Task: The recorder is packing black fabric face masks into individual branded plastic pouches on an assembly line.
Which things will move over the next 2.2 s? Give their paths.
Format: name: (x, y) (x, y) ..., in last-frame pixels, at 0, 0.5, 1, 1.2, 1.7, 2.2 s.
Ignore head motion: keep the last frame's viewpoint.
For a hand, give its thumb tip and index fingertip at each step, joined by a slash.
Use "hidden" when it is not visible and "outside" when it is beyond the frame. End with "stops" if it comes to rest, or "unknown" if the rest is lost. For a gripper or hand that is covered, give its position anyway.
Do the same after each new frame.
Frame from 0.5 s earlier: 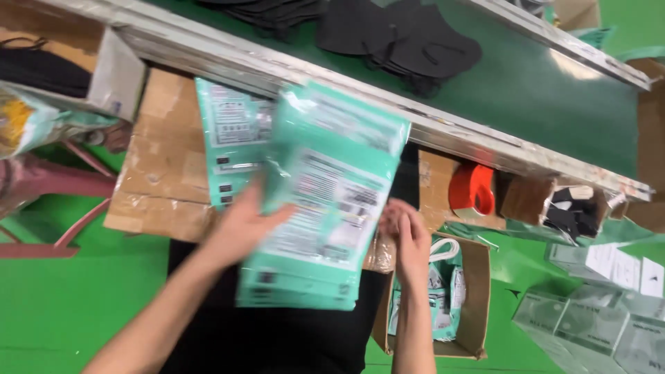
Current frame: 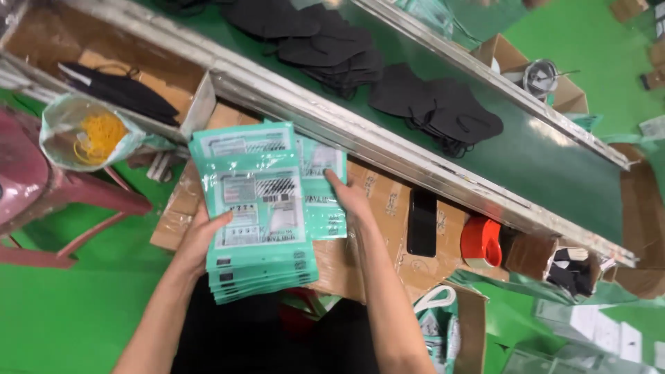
stack of teal plastic pouches: (256, 210) (272, 199) (265, 210) (248, 206) hidden hidden
stack of teal plastic pouches: (322, 187) (355, 213) (309, 265) (287, 218) (258, 226) (267, 226)
left hand: (233, 214)/(231, 190) (250, 202)/(248, 182) (235, 233)/(231, 211) (237, 229)/(238, 211) (246, 217)/(236, 192) (256, 219)/(246, 197)
right hand: (327, 173)/(329, 175) (388, 212)/(383, 217) (365, 253)/(363, 241) (340, 221)/(345, 218) (331, 213)/(337, 205) (321, 229)/(334, 218)

